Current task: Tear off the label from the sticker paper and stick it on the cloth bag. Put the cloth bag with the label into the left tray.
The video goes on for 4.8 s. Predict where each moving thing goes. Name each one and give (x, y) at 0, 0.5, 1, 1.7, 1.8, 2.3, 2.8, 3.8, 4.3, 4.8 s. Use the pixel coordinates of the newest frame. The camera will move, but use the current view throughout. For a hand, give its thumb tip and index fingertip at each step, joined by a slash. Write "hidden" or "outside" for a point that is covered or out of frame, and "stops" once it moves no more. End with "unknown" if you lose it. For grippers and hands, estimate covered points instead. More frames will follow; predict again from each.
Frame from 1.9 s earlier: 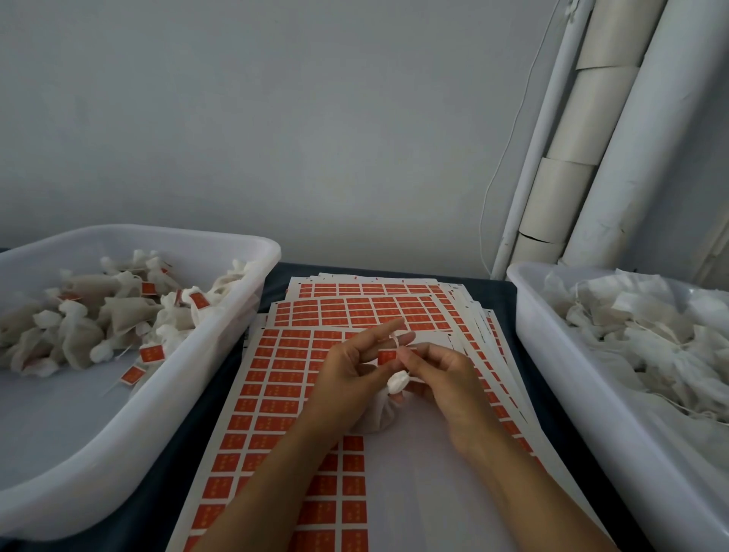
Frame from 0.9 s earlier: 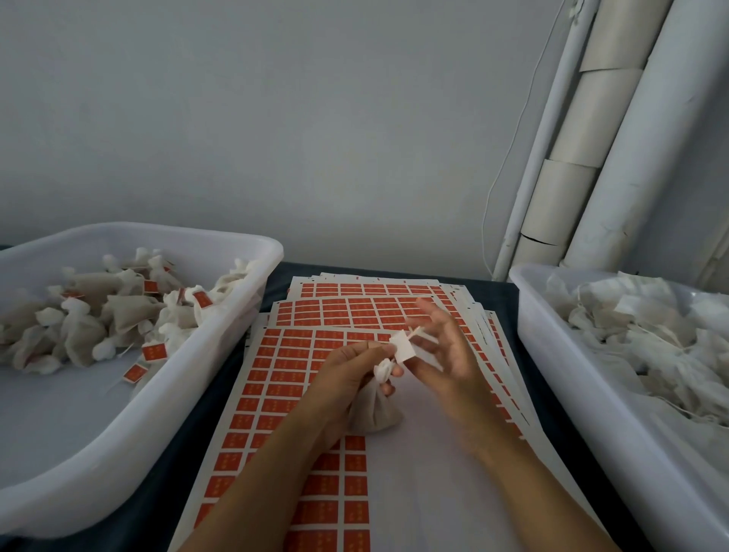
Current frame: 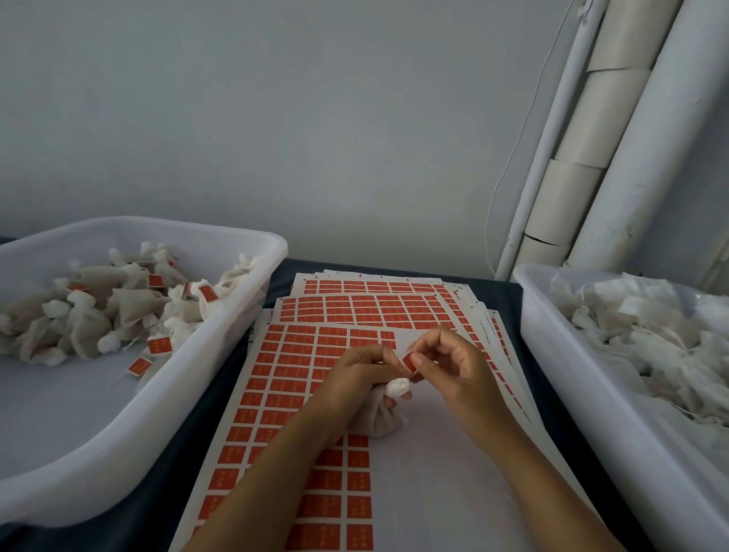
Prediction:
small white cloth bag: (380, 414) (380, 416) (384, 416) (384, 413) (385, 414) (383, 410) (376, 400) (228, 246) (197, 286) (197, 286)
red sticker label: (410, 363) (408, 364) (407, 356) (406, 353) (405, 352) (404, 350) hidden hidden (218, 275) (218, 275)
left hand: (399, 368)/(410, 378) (401, 372)/(409, 380) (410, 363)/(412, 370) (404, 348)/(414, 368) (404, 348)/(413, 370) (399, 341)/(412, 365) (388, 347)/(382, 359) (233, 257)/(241, 261) (316, 255)/(324, 247) (513, 311)/(524, 305)
right hand: (408, 354)/(411, 356) (405, 356)/(410, 358) (407, 353)/(413, 355) (405, 347)/(400, 364) (406, 347)/(401, 368) (401, 348)/(394, 364) (381, 421)/(384, 392) (239, 259)/(247, 264) (399, 249)/(383, 245) (592, 292)/(569, 286)

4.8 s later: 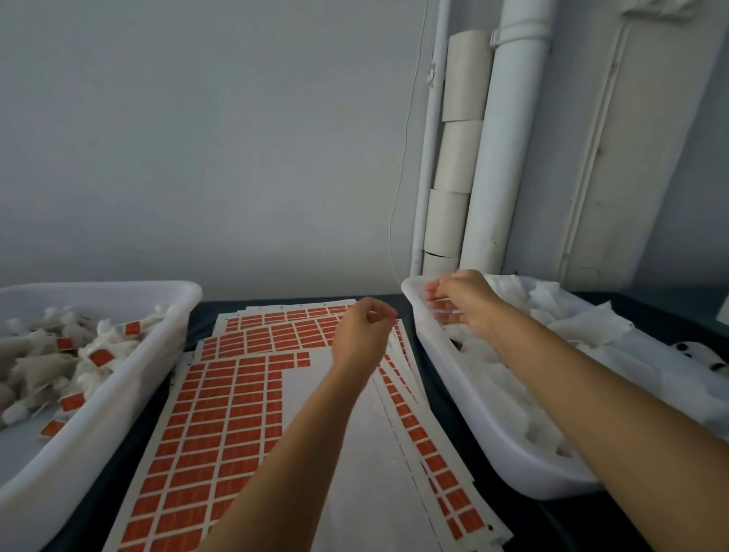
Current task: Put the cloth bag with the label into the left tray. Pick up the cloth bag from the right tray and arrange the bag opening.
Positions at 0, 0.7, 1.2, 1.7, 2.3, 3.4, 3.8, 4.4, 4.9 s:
small white cloth bag: hidden hidden (438, 273) (324, 341) (297, 379) (291, 386) (293, 391) (297, 376) (301, 377)
left hand: (386, 317)/(393, 311) (416, 322)/(425, 311) (419, 287)/(397, 269) (336, 322)/(329, 324) (314, 350)/(295, 351) (296, 344)/(301, 353) (290, 331)/(303, 354) (290, 339)/(311, 334) (301, 352)/(300, 360)
right hand: (440, 294)/(426, 291) (476, 330)/(480, 328) (438, 236)/(440, 242) (333, 305)/(330, 305) (314, 352)/(312, 349) (311, 359)/(318, 357) (323, 348)/(329, 350) (307, 359)/(311, 358) (313, 352)/(316, 354)

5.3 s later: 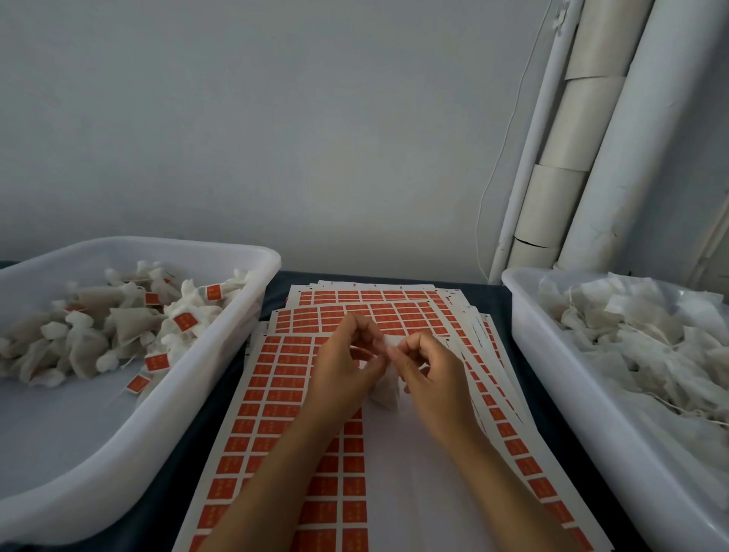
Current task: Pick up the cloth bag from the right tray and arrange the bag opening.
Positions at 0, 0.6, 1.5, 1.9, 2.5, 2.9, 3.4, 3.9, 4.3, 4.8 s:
small white cloth bag: (385, 384) (391, 380) (391, 386) (386, 393) (386, 388) (387, 383) (381, 391) (369, 387) (358, 385) (355, 380)
left hand: (390, 353)/(384, 339) (402, 352)/(393, 333) (387, 356)/(393, 349) (384, 354)/(388, 354) (384, 352)/(389, 356) (410, 374)/(403, 349) (393, 351)/(393, 363) (386, 349)/(388, 360) (360, 339)/(365, 353) (348, 336)/(354, 350)
right hand: (385, 348)/(391, 353) (412, 331)/(398, 319) (400, 343)/(389, 351) (386, 357)/(385, 347) (399, 343)/(400, 341) (405, 344)/(407, 343) (391, 363)/(397, 363) (417, 346)/(420, 359) (398, 356)/(394, 354) (384, 348)/(383, 340)

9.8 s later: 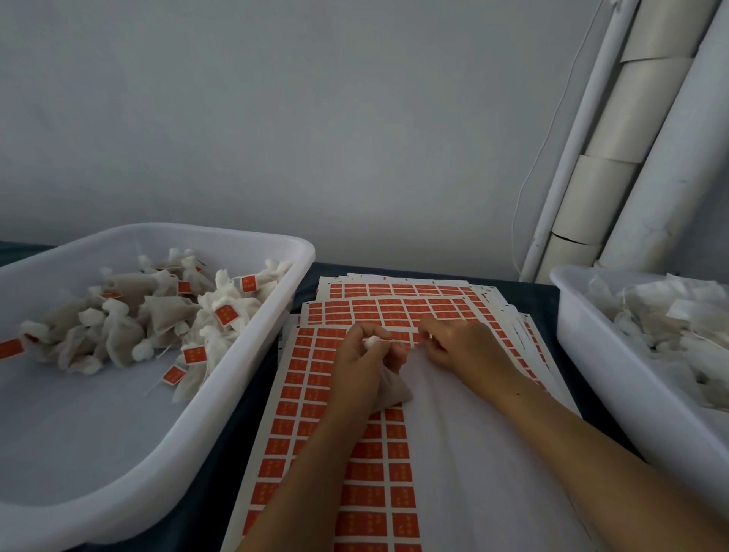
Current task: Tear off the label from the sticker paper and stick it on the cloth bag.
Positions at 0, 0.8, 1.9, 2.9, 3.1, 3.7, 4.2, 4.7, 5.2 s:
small white cloth bag: (392, 385) (391, 395) (402, 405) (406, 409) (406, 409) (403, 422) stops
red sticker label: (419, 338) (422, 323) (411, 348) (414, 356) (418, 352) (434, 346) (429, 347) (434, 354) (435, 360)
left hand: (384, 338)/(393, 337) (400, 344)/(410, 324) (419, 359)/(427, 322) (426, 358)/(395, 298) (417, 349)/(398, 299) (429, 353)/(442, 372) (424, 355)/(433, 367) (423, 355)/(435, 365) (427, 360)/(435, 368)
right hand: (422, 347)/(419, 334) (429, 311)/(429, 296) (419, 339)/(423, 335) (418, 345)/(420, 340) (422, 346)/(427, 344) (436, 348)/(435, 346) (434, 358)/(433, 352) (436, 346)/(434, 352) (434, 348)/(435, 353)

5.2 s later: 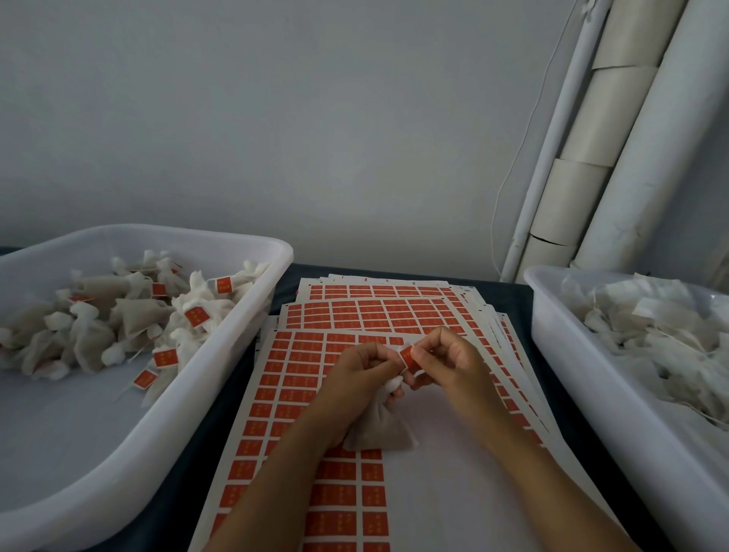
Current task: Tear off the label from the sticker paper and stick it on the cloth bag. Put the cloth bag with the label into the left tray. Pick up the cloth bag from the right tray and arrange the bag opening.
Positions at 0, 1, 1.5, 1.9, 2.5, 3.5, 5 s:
small white cloth bag: (379, 423) (382, 419) (385, 417) (331, 340) (190, 312) hidden hidden
red sticker label: (410, 360) (399, 350) (394, 342) (333, 245) hidden hidden hidden
left hand: (402, 360)/(410, 367) (401, 350)/(410, 363) (384, 337)/(396, 360) (324, 245)/(337, 259) (175, 274)/(188, 265) (531, 322)/(547, 315) (409, 269)/(438, 282)
right hand: (410, 347)/(411, 352) (400, 339)/(411, 325) (397, 341)/(389, 366) (323, 324)/(332, 319) (210, 298)/(210, 289) (613, 349)/(606, 322) (446, 256)/(436, 269)

